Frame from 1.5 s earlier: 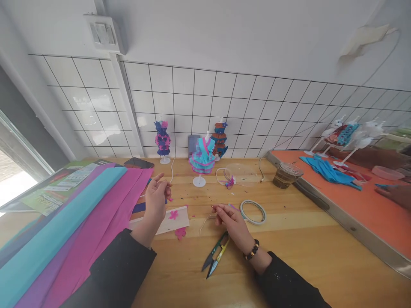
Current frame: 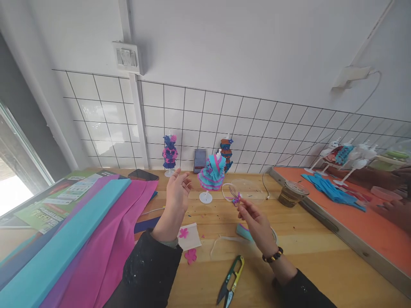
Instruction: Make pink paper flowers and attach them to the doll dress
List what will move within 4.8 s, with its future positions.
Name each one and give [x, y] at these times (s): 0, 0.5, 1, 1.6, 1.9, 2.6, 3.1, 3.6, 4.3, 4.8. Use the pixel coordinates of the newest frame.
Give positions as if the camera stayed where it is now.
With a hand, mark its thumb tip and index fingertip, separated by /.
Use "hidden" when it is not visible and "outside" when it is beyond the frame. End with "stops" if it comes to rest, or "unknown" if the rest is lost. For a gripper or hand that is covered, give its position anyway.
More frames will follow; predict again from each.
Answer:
turquoise and pink doll dress on mannequin stand: [213, 173] [213, 172] [223, 187] [217, 200] stops
left hand: [187, 175]/[181, 170] [184, 174]/[178, 167] [186, 173]/[181, 165] [225, 194]/[210, 162] [225, 194]/[210, 162] [224, 194]/[211, 163] [224, 193]/[212, 163] [225, 195]/[214, 163] stops
right hand: [240, 207]/[238, 199] [219, 150]/[222, 139] [229, 159]/[232, 143] [223, 173]/[224, 153] [229, 175]/[230, 156] [242, 193]/[226, 182] [238, 193]/[225, 183] [238, 191]/[225, 184] [238, 193]/[226, 186] [241, 191]/[230, 187]

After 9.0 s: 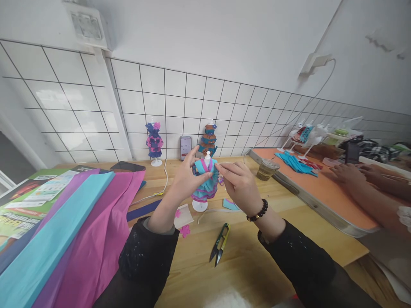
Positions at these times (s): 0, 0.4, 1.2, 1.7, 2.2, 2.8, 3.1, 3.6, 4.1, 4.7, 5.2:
left hand: [213, 173]/[201, 147] [213, 173]/[201, 146] [213, 172]/[200, 146] [213, 172]/[199, 146] [213, 172]/[200, 147] [212, 167]/[204, 148] [211, 168]/[209, 154] [212, 169]/[210, 155] [212, 169]/[212, 153] [212, 175]/[208, 149] [209, 172]/[203, 150]
right hand: [224, 174]/[213, 167] [224, 175]/[214, 167] [224, 174]/[214, 165] [226, 171]/[218, 165] [222, 175]/[213, 166] [221, 176]/[209, 167] [222, 178]/[210, 167] [226, 175]/[214, 166] [224, 172]/[218, 161] [227, 167]/[222, 162] [194, 229]/[192, 235]

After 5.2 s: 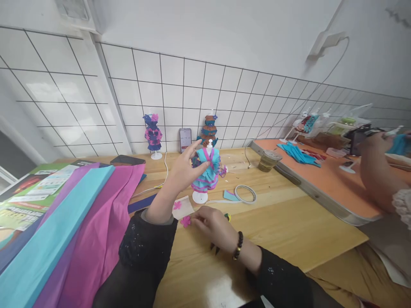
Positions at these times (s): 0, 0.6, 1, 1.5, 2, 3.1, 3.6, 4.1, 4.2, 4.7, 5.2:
pink paper flower: [177, 205] [183, 214] [186, 219] [237, 156] [222, 158] stops
left hand: [209, 164]/[202, 140] [213, 166]/[205, 140] [213, 166]/[199, 136] [214, 166]/[203, 137] [215, 166]/[206, 138] [216, 167]/[208, 139] [217, 167]/[208, 140] [216, 166]/[205, 137] [217, 166]/[202, 135] [215, 166]/[203, 137] [195, 161]/[189, 141]
right hand: [194, 220]/[192, 225] [179, 211]/[176, 211] [195, 213]/[192, 205] [244, 161]/[250, 152] [229, 166]/[226, 159] [231, 165]/[230, 157] [236, 161]/[240, 149] [225, 157]/[231, 145] [226, 157]/[231, 145] [231, 174]/[230, 167] [209, 222]/[207, 218]

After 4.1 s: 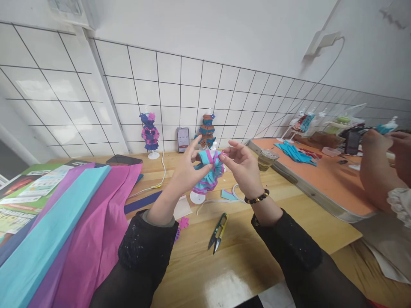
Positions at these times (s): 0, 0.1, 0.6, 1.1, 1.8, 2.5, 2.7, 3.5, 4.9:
turquoise and pink doll dress on mannequin stand: [208, 170] [208, 170] [208, 170] [205, 171] [205, 171] [208, 170] [210, 170] [228, 173] [226, 173]
blue and purple pleated paper bow: [177, 234] [177, 234] [177, 234] [177, 234] [164, 238] [224, 224] [234, 219] [222, 175] [218, 172]
left hand: [213, 165]/[202, 136] [214, 165]/[199, 134] [212, 166]/[200, 136] [192, 160]/[186, 140] [186, 168]/[186, 151] [211, 170]/[209, 160] [214, 169]/[209, 163] [227, 176]/[228, 170] [225, 175]/[225, 172]
right hand: [222, 156]/[228, 144] [223, 156]/[228, 144] [229, 173]/[228, 167] [206, 221]/[204, 218] [177, 235]/[173, 237] [228, 226]/[228, 225] [238, 220]/[237, 220] [231, 179]/[230, 177] [229, 175]/[228, 174]

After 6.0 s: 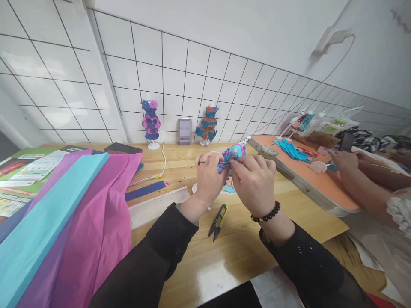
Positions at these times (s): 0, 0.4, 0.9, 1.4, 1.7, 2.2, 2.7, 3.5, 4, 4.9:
turquoise and pink doll dress on mannequin stand: [229, 164] [231, 163] [230, 162] [219, 160] [222, 158] [220, 158] [220, 159] [215, 158] stops
blue and purple pleated paper bow: [227, 159] [229, 160] [228, 159] [213, 153] [216, 153] [216, 152] [216, 152] [208, 147] [208, 147] [209, 151]
left hand: [227, 165]/[225, 161] [229, 166]/[231, 163] [226, 164]/[228, 160] [216, 158]/[213, 151] [217, 159]/[215, 153] [216, 160]/[214, 153] [217, 159]/[214, 153] [212, 151]/[209, 152] [210, 151]/[207, 153] [210, 151]/[206, 147]
right hand: [235, 166]/[230, 164] [237, 163]/[237, 165] [237, 169]/[230, 163] [247, 173]/[246, 168] [227, 158]/[227, 156] [234, 157]/[233, 157] [231, 155]/[230, 157] [225, 164]/[221, 156] [220, 156]/[217, 153] [216, 156]/[211, 154]

